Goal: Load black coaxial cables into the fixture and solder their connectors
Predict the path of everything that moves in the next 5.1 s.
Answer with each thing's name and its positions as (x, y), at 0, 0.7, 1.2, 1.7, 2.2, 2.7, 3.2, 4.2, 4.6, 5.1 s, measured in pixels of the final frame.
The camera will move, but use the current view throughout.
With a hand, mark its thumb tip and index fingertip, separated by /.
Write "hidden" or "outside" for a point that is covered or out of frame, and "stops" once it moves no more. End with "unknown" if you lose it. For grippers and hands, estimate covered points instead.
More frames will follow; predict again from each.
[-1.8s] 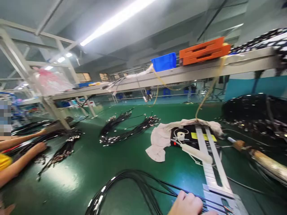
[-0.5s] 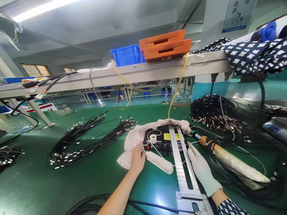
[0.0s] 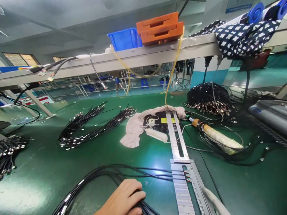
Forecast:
bundle of black coaxial cables: (108, 172) (99, 175) (104, 172) (107, 171) (108, 170) (109, 169) (107, 169) (111, 169) (110, 170) (108, 170)
left hand: (142, 203)/(147, 194) (141, 202)/(147, 195) (147, 199)/(152, 203) (150, 195)/(160, 190) (160, 190)/(173, 188) (163, 190)/(174, 187) (161, 197)/(172, 188) (179, 194)/(185, 187) (174, 198)/(182, 191) (161, 200)/(172, 197)

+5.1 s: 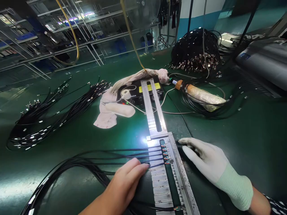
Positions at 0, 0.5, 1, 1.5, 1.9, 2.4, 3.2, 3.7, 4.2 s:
bundle of black coaxial cables: (78, 162) (81, 161) (83, 160) (79, 163) (73, 168) (68, 173) (67, 173) (73, 165) (74, 162)
left hand: (141, 175)/(151, 169) (141, 173)/(153, 164) (141, 175)/(154, 165) (147, 177)/(159, 166) (156, 167)/(167, 160) (155, 168)/(165, 157) (143, 186)/(151, 184) (144, 182)/(158, 172) (144, 180)/(156, 169)
right hand: (186, 147)/(181, 143) (186, 147)/(180, 143) (186, 147)/(180, 144) (185, 146)/(180, 144) (186, 147)/(180, 144) (186, 147)/(180, 144) (187, 159)/(180, 157) stops

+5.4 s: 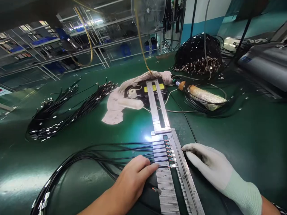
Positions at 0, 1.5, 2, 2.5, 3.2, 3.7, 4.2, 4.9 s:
bundle of black coaxial cables: (84, 155) (76, 162) (90, 153) (94, 150) (82, 161) (91, 156) (87, 158) (70, 167)
left hand: (147, 172)/(158, 167) (142, 181)/(149, 176) (155, 179)/(164, 170) (151, 181)/(162, 169) (141, 189)/(154, 183) (147, 193)/(158, 176) (145, 191)/(157, 175) (162, 170)/(164, 150)
right hand: (188, 153)/(183, 153) (191, 158)/(187, 155) (192, 157)/(186, 157) (192, 157)/(186, 158) (192, 159)/(186, 158) (192, 159)/(186, 158) (190, 157)/(186, 156) (180, 162)/(176, 148)

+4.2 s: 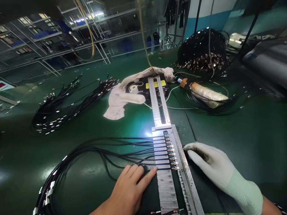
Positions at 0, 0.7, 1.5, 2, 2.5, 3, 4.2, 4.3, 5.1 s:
bundle of black coaxial cables: (90, 149) (74, 157) (77, 159) (69, 161) (62, 162) (66, 164) (86, 154) (87, 152) (101, 142)
slotted metal soldering fixture: (164, 131) (164, 131) (162, 122) (162, 121) stops
left hand: (145, 181)/(157, 167) (161, 162)/(164, 144) (162, 156)/(163, 134) unknown
right hand: (189, 151)/(185, 151) (179, 155)/(175, 143) (176, 144)/(173, 132) unknown

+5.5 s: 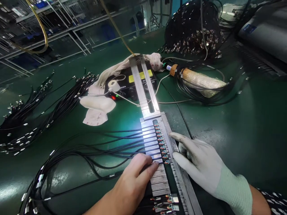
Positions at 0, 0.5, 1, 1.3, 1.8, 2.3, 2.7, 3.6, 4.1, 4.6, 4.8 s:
bundle of black coaxial cables: (70, 168) (51, 188) (46, 199) (34, 202) (50, 185) (48, 187) (35, 206) (51, 188) (59, 181) (44, 201) (40, 205)
left hand: (148, 174)/(159, 165) (155, 172)/(167, 161) (135, 205)/(138, 208) (144, 184)/(149, 188) (157, 181)/(164, 173) (151, 182)/(164, 169) (155, 193)/(163, 186) (148, 190)/(159, 177) (147, 191)/(158, 176) (146, 208)/(154, 206) (142, 206)/(152, 203)
right hand: (177, 150)/(171, 135) (176, 149)/(169, 137) (177, 156)/(171, 143) (177, 155)/(170, 142) (177, 154)/(170, 142) (178, 153)/(170, 143) (182, 159)/(174, 147) (181, 158)/(173, 146) (180, 158)/(172, 145) (185, 167)/(177, 154) (184, 165)/(175, 153)

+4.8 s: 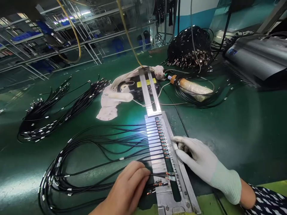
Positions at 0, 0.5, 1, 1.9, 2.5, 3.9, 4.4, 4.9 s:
bundle of black coaxial cables: (76, 161) (83, 156) (82, 156) (80, 160) (85, 155) (76, 168) (85, 159) (82, 163)
left hand: (145, 178)/(152, 174) (148, 171)/(158, 161) (147, 174)/(158, 163) (146, 178)/(156, 170) (149, 183)/(159, 168) (155, 183)/(165, 177) (161, 183)/(168, 173) (153, 192)/(162, 176)

